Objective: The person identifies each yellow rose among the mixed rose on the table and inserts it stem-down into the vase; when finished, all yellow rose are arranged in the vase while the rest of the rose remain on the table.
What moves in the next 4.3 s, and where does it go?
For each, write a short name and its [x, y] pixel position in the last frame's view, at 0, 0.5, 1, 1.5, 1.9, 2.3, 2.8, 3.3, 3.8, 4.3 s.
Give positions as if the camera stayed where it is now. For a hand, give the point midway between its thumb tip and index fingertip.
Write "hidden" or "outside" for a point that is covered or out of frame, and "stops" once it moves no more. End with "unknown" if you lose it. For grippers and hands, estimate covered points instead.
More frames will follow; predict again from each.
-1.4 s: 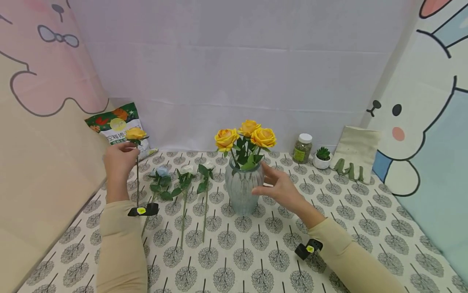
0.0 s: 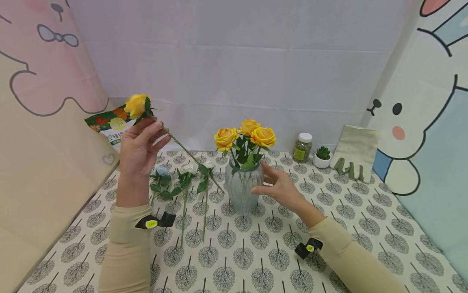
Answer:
yellow rose: [138, 107] [126, 106] [121, 107] [137, 112] [165, 123] [185, 125] [192, 126] [205, 130] [221, 140] [226, 146]
left hand: [156, 122] [149, 119] [147, 118] [164, 124] [182, 127] [200, 133] [207, 133] [218, 141] [228, 150] [232, 155]

